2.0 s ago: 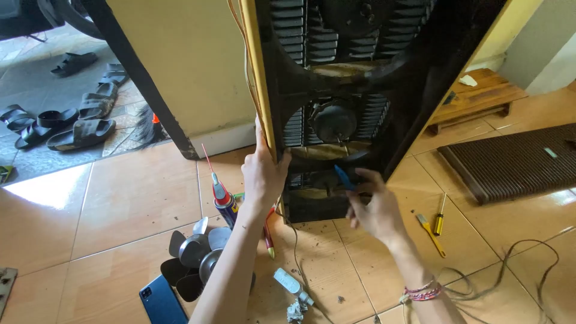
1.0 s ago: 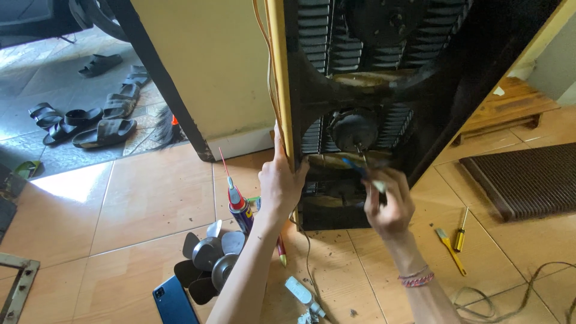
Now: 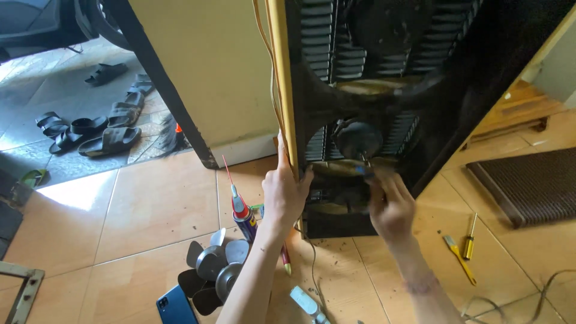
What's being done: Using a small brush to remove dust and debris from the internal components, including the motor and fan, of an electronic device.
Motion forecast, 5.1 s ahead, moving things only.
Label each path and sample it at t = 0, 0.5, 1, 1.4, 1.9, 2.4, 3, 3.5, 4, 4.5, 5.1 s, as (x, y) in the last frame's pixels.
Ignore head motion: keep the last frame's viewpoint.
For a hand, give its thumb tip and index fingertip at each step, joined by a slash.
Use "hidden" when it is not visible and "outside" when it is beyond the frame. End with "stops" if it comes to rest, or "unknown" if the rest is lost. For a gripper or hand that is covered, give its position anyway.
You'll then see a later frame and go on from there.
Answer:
small blue brush: (364, 170) (366, 169) (362, 181) (367, 193) (398, 182) (379, 194) (411, 207) (390, 168) (368, 178) (366, 167) (356, 170)
right hand: (374, 179)/(369, 171) (386, 189)/(370, 186) (365, 187)/(371, 183) (377, 209)/(379, 216) (383, 211)/(378, 217) (377, 215)/(373, 233) (393, 204)/(378, 201) (384, 164)/(384, 169) (380, 166)/(357, 186) (373, 163)/(358, 179) (351, 174)/(352, 169)

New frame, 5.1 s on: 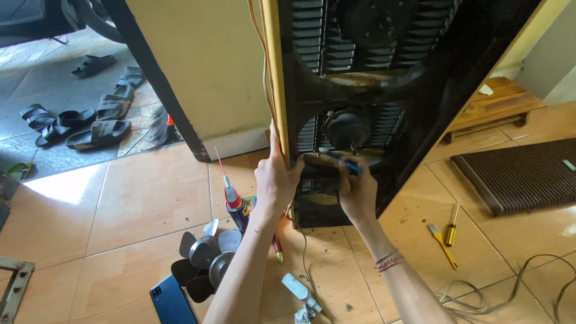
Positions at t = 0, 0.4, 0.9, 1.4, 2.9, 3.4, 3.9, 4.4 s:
small blue brush: (344, 161) (333, 164) (334, 168) (330, 174) (328, 173) (332, 154) (380, 139) (394, 156)
right hand: (339, 164)/(341, 160) (341, 163)/(331, 164) (341, 177)/(333, 175) (330, 179)/(320, 171) (324, 178)/(317, 173) (333, 162)/(327, 153) (376, 147)/(367, 134) (396, 154)/(382, 152)

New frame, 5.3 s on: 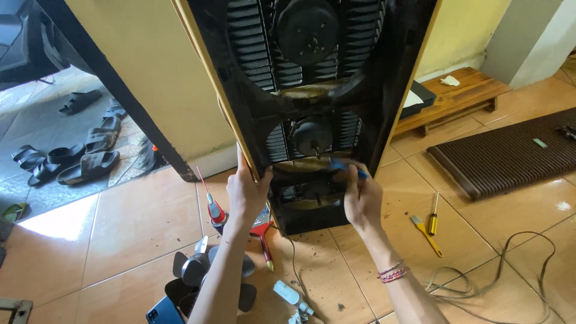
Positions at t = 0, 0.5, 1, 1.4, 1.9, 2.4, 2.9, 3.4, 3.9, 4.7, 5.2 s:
small blue brush: (345, 167) (357, 169) (348, 157) (326, 178) (304, 180) (303, 178) (316, 173) (323, 169) (324, 168) (311, 173) (310, 173)
right hand: (351, 166)/(337, 165) (366, 173)/(349, 166) (355, 162)/(341, 154) (330, 184)/(317, 172) (303, 195)/(293, 183) (307, 185)/(300, 181) (321, 178)/(312, 175) (324, 172)/(319, 171) (340, 161)/(323, 174) (324, 169)/(309, 176) (316, 166)/(312, 189)

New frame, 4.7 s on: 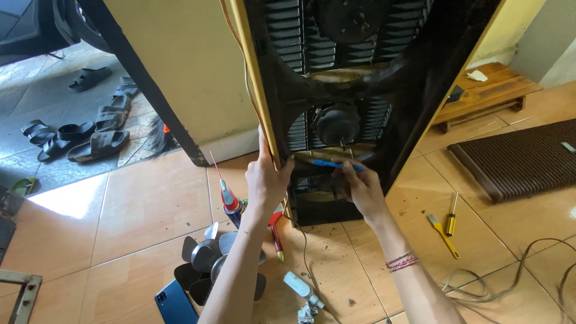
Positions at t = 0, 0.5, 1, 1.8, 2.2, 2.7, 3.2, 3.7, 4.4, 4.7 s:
small blue brush: (332, 164) (332, 164) (335, 179) (339, 193) (340, 191) (326, 195) (324, 184) (329, 197) (324, 201) (329, 165)
left hand: (292, 161)/(261, 125) (293, 161)/(261, 125) (294, 161)/(261, 126) (295, 161)/(262, 126) (295, 161)/(262, 127) (295, 160)/(262, 126) (291, 171)/(256, 133) (287, 186)/(272, 163) (287, 179)/(275, 165) (284, 176)/(270, 161)
right hand: (346, 160)/(330, 167) (339, 157)/(333, 181) (340, 176)/(331, 191) (339, 201)/(326, 201) (345, 197)/(337, 189) (323, 194)/(313, 192) (333, 185)/(316, 185) (328, 194)/(317, 208) (316, 202)/(312, 199) (322, 163)/(310, 167)

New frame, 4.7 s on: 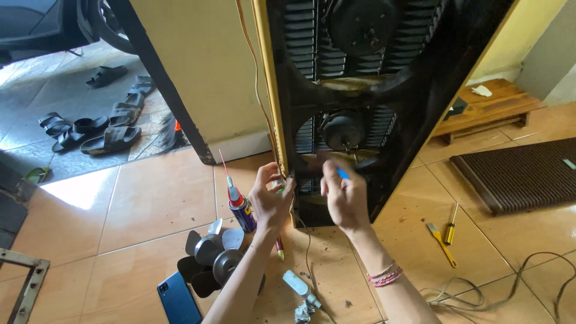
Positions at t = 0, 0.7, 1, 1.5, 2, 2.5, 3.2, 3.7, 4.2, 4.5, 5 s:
small blue brush: (335, 168) (319, 164) (311, 165) (311, 168) (308, 152) (320, 145) (364, 137) (406, 127) (407, 133) (437, 126) (433, 123)
right hand: (328, 166)/(316, 170) (326, 163)/(309, 158) (317, 163)/(300, 162) (322, 176)/(305, 167) (318, 170)/(302, 153) (326, 157)/(313, 139) (390, 135)/(365, 132) (415, 124)/(402, 122) (423, 135)/(402, 130) (467, 132)/(436, 128) (430, 125)/(419, 121)

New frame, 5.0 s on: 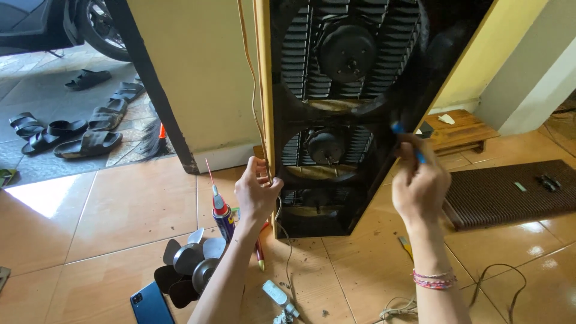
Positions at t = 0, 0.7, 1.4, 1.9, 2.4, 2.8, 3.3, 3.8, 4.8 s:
small blue brush: (407, 140) (411, 141) (381, 146) (352, 143) (322, 144) (319, 123) (328, 138) (342, 123) (360, 126)
right hand: (404, 142)/(395, 138) (414, 142)/(400, 138) (388, 151)/(374, 144) (358, 151)/(345, 142) (326, 150)/(311, 142) (330, 129)/(314, 117) (334, 126)/(317, 134) (361, 112)/(338, 122) (376, 127)/(353, 125)

